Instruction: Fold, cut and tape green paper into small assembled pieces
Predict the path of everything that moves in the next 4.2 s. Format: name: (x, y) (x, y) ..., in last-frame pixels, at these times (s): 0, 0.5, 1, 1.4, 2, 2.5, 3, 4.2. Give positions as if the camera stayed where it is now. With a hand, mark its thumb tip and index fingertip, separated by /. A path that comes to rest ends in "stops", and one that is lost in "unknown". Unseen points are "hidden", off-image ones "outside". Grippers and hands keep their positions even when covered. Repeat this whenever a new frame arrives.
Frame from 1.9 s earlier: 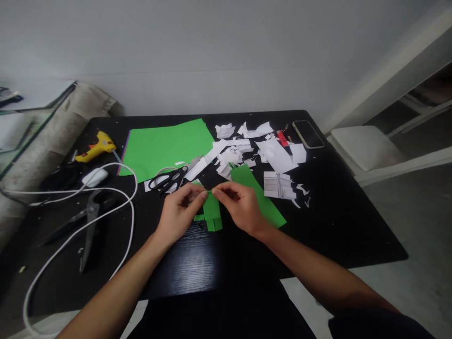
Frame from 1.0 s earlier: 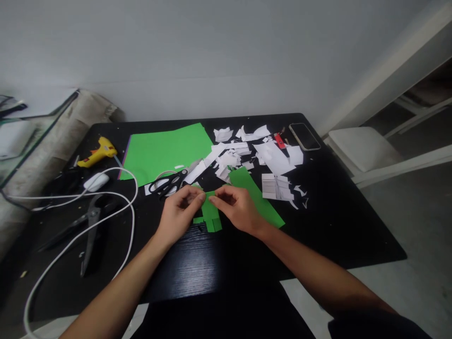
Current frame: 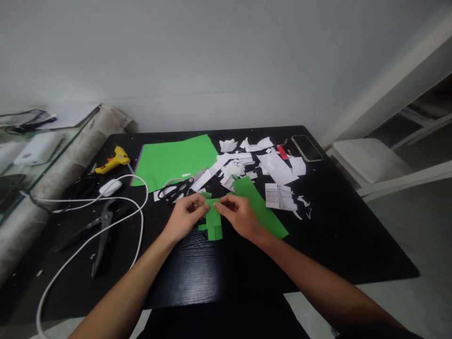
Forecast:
folded green paper strip: (213, 218) (213, 225) (210, 225) (212, 218) (212, 209) (215, 210) (216, 213) (220, 206)
left hand: (212, 205)/(207, 212) (215, 212)/(209, 216) (215, 211)/(210, 215) (202, 199)/(201, 199) (218, 223)/(220, 197) (206, 199)/(208, 202) (196, 186)/(193, 190) (205, 197)/(203, 193)
right hand: (212, 205)/(216, 209) (217, 213)/(219, 214) (208, 211)/(216, 211) (215, 202)/(218, 204) (217, 196)/(214, 200) (215, 204)/(216, 191) (212, 208)/(212, 206) (219, 202)/(218, 194)

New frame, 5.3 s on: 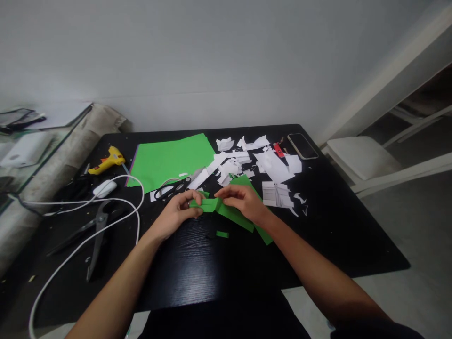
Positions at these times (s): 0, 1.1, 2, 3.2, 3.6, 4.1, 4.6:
folded green paper strip: (220, 208) (212, 200) (209, 196) (205, 194) (208, 193) stops
left hand: (204, 212)/(199, 206) (206, 206)/(203, 203) (202, 202)/(203, 201) (206, 203)/(206, 200) (201, 201)/(201, 197) stops
right hand: (222, 201)/(215, 197) (213, 210)/(213, 198) (216, 201)/(216, 202) stops

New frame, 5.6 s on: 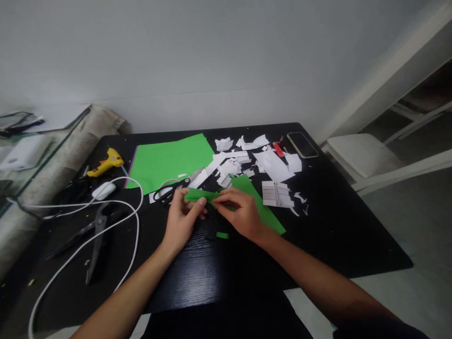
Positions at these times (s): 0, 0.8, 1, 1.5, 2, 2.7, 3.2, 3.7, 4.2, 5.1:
left hand: (205, 199)/(195, 197) (210, 203)/(203, 196) (209, 203)/(202, 196) (210, 206)/(203, 195) (210, 206)/(204, 195) (208, 207)/(203, 194) (208, 210)/(204, 195) (206, 208)/(203, 193) (207, 209)/(203, 195) (210, 207)/(204, 195)
right hand: (214, 202)/(211, 203) (212, 205)/(216, 204) (210, 206)/(222, 201) (208, 207)/(225, 204) (209, 206)/(221, 202) (209, 205)/(218, 201) stops

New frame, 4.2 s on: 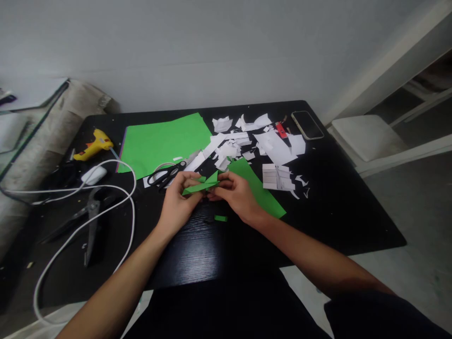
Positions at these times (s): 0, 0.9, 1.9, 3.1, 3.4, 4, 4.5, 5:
folded green paper strip: (203, 185) (205, 185) (203, 186) (212, 183) (212, 187) (212, 185) (210, 188) (212, 184)
left hand: (204, 192)/(199, 178) (207, 191)/(200, 179) (204, 192)/(199, 180) (206, 195)/(209, 187) (198, 195)/(202, 178) (205, 188)/(210, 184) (204, 188)/(205, 187) (204, 188)/(208, 181)
right hand: (205, 188)/(215, 181) (205, 187)/(214, 182) (208, 187)/(215, 183) (208, 188)/(215, 181) (216, 182)/(221, 177) (219, 180)/(218, 179) (218, 182)/(210, 176) (215, 182)/(203, 181)

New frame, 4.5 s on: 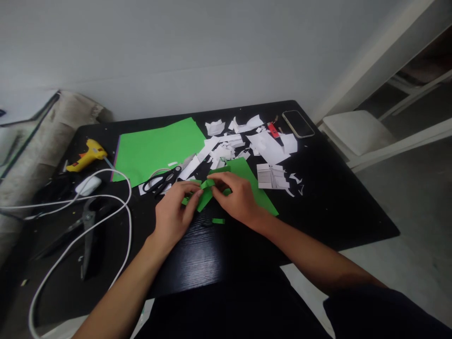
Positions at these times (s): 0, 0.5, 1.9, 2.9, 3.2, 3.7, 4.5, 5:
folded green paper strip: (206, 192) (207, 188) (204, 198) (205, 191) (201, 191) (197, 210) (202, 188) (203, 188)
left hand: (199, 192)/(201, 191) (199, 192)/(203, 185) (190, 190)/(196, 186) (195, 191)/(196, 194) (195, 190)/(195, 194) (200, 199)/(195, 194) (191, 191)/(192, 187) (202, 190)/(198, 198)
right hand: (213, 185)/(205, 180) (210, 186)/(198, 185) (205, 189)/(203, 188) (199, 197)/(205, 188) (200, 202)/(203, 191) (208, 188)/(205, 188) (203, 196)/(210, 187) (202, 190)/(208, 189)

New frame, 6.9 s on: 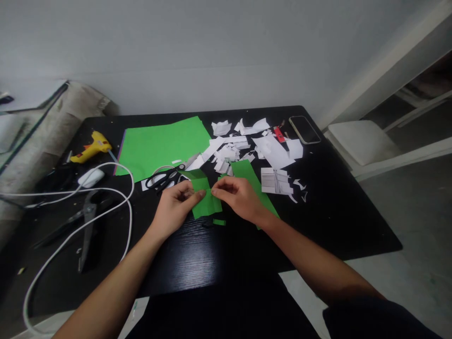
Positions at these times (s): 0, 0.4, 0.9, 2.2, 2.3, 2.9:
folded green paper strip: (203, 194) (204, 194) (201, 190) (208, 189) (208, 188) (213, 190)

